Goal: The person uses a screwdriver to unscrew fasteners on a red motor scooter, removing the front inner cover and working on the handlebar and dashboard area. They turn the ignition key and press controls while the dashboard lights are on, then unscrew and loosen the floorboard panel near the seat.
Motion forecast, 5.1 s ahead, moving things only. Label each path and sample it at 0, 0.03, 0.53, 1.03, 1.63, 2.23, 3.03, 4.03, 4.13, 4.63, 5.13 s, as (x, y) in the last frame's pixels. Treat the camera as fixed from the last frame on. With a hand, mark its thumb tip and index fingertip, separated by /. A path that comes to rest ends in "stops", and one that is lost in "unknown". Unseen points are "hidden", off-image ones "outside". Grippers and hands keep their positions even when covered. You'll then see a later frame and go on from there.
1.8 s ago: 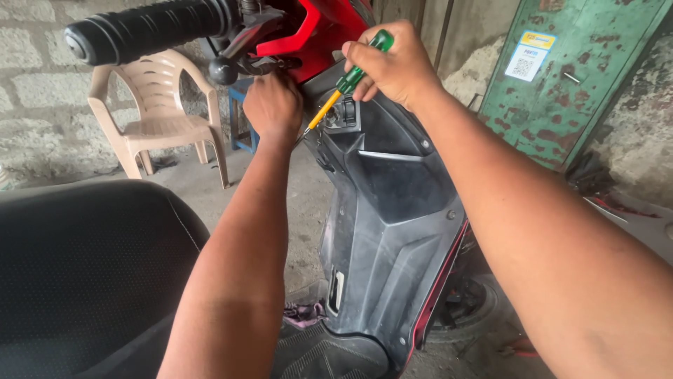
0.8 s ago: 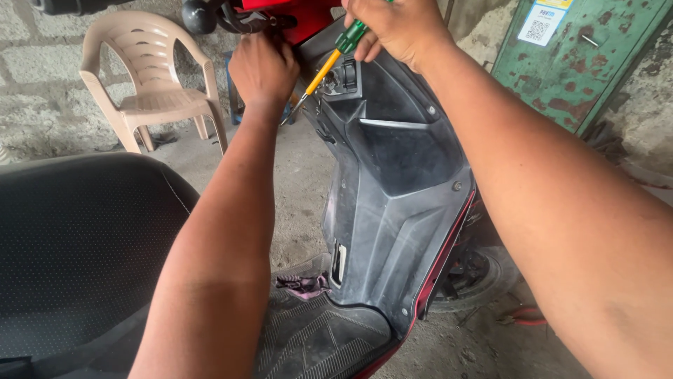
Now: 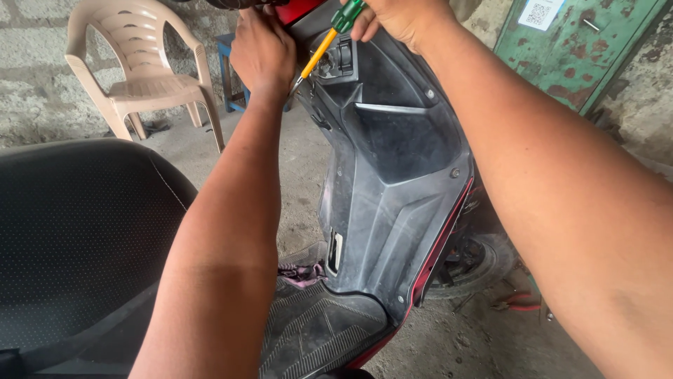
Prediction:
green and yellow screwdriver: (325, 44) (325, 44) (324, 46) (323, 95) (329, 294) (384, 354) outside outside outside outside (359, 214)
left hand: (268, 7)/(257, 12) (267, 7)/(257, 11) (245, 56)/(255, 76) (293, 241)/(295, 240) (334, 292)/(341, 298) (372, 368)/(374, 362) (343, 371)/(341, 377) (355, 358)/(352, 365) (357, 374)/(352, 373) (348, 377)/(340, 375) (386, 194)/(376, 207)
right hand: outside/(347, 1) outside/(347, 1) outside/(348, 16) (335, 78)/(342, 77) (350, 327)/(346, 314) (389, 340)/(380, 341) (357, 376)/outside outside outside outside (353, 274)/(332, 263)

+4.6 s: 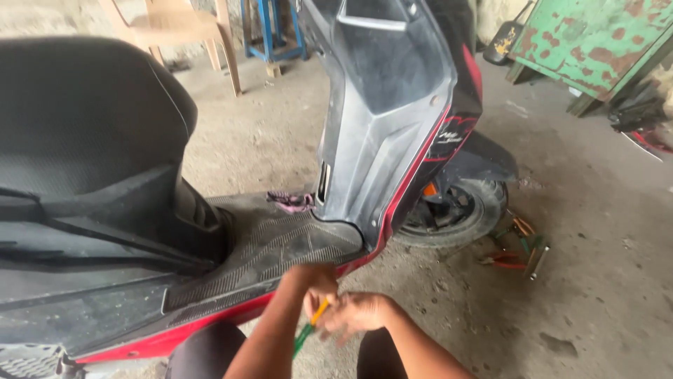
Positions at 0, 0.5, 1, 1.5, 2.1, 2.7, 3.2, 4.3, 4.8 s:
green and yellow screwdriver: (319, 312) (334, 115) outside outside outside outside outside outside outside
left hand: (334, 301)/(328, 300) (355, 86)/(349, 106) outside outside outside outside outside outside outside
right hand: (328, 326)/(317, 324) (327, 177)/(310, 170) outside/(419, 7) outside outside outside outside outside outside

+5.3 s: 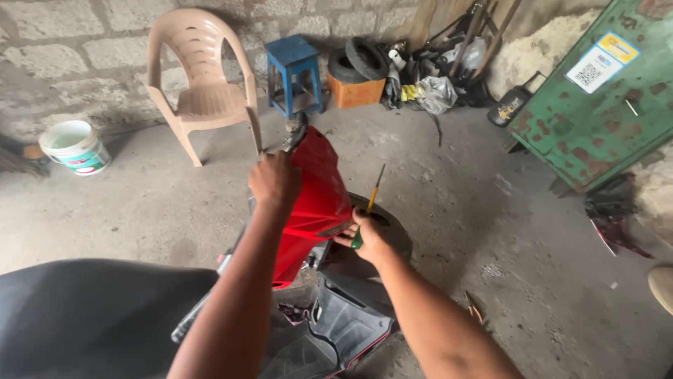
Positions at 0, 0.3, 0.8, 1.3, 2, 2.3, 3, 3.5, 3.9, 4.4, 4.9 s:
green and yellow screwdriver: (370, 204) (368, 208) (382, 200) (385, 206) (391, 219) (406, 203) (308, 209) (296, 202) (319, 211) (317, 217) (310, 246)
red handlebar cover: (312, 200) (310, 202) (308, 205) (313, 210) (339, 217) (324, 245) (309, 231) stops
left hand: (296, 169)/(284, 165) (301, 169)/(285, 163) (289, 171)/(278, 172) (283, 178)/(278, 191) (325, 250)/(322, 260) (307, 242)/(307, 239) (309, 238)/(313, 239) (297, 230)/(305, 229) (296, 223)/(306, 225) (300, 225)/(309, 225) (306, 206)/(311, 213)
right hand: (357, 208)/(346, 212) (353, 206)/(340, 212) (363, 206)/(355, 206) (368, 209)/(356, 216) (367, 223)/(358, 222) (379, 208)/(376, 205) (299, 211)/(301, 209) (290, 193)/(290, 204) (311, 212)/(311, 214) (300, 217)/(310, 219) (301, 219)/(304, 226)

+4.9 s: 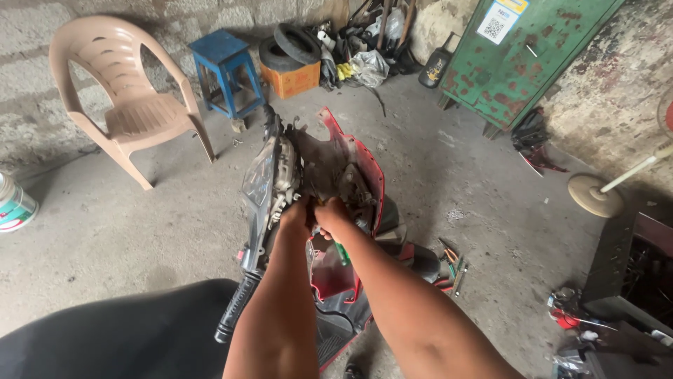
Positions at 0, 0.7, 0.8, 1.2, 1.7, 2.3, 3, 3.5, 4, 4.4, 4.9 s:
green and yellow screwdriver: (328, 228) (317, 215) (319, 214) (326, 210) (336, 214) (341, 214) (343, 215) (339, 217) (337, 219) (350, 218) (342, 201)
right hand: (314, 205)/(317, 211) (308, 207)/(316, 219) (312, 205)/(321, 214) (318, 205)/(325, 218) (332, 205)/(332, 219) (333, 202)/(335, 216) (332, 207)/(332, 216) (331, 205)/(330, 214) (323, 208)/(330, 220) (334, 209)/(335, 222) (332, 193)/(332, 207)

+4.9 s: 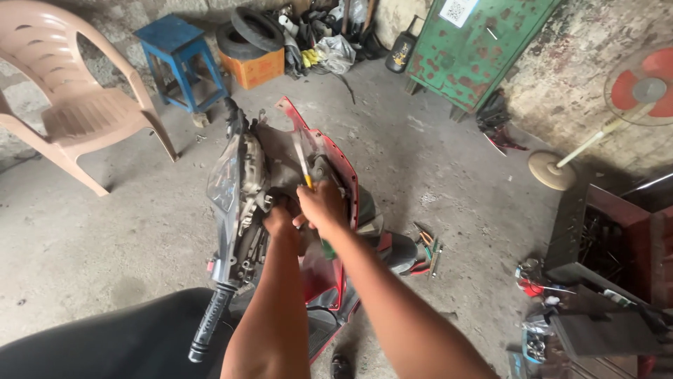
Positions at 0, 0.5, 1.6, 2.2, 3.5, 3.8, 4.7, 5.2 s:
green and yellow screwdriver: (312, 195) (354, 156) (354, 152) (413, 145) (588, 324) (561, 324) (536, 334) (531, 327)
red handlebar cover: (335, 193) (326, 207) (341, 208) (381, 199) (570, 308) (560, 306) (547, 302) (557, 301)
left hand: (281, 198)/(286, 201) (279, 198)/(276, 197) (293, 212)/(298, 212) (314, 208)/(310, 211) (543, 296)/(529, 284) (539, 305)/(532, 289) (537, 307)/(529, 304) (559, 311)/(551, 308)
right hand: (301, 188)/(302, 202) (333, 155)/(351, 158) (351, 153)/(353, 148) (407, 145)/(408, 145) (583, 321)/(590, 331) (556, 324)/(564, 332) (533, 322)/(531, 319) (544, 321)/(538, 318)

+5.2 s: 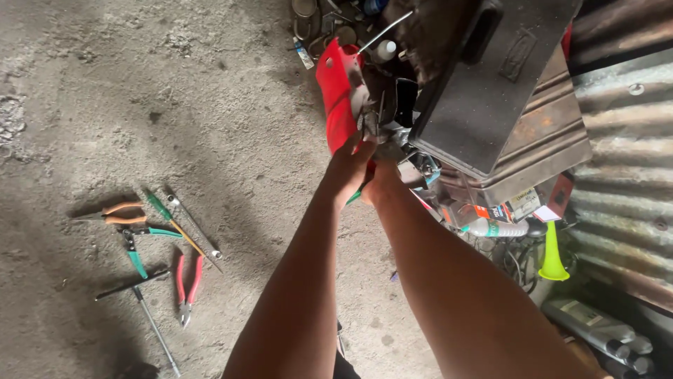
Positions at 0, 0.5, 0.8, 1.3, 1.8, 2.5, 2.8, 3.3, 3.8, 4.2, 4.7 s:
green and yellow screwdriver: (373, 179) (364, 201) (349, 268) outside hidden hidden hidden hidden hidden hidden hidden
red handlebar cover: (355, 132) (364, 135) (173, 281) (173, 281) (173, 281) (173, 281) hidden hidden hidden hidden hidden
left hand: (375, 141)/(364, 133) (371, 155)/(359, 153) (342, 251)/(322, 233) outside unknown
right hand: (377, 149)/(367, 152) (372, 165)/(356, 178) (339, 237)/(328, 247) outside unknown

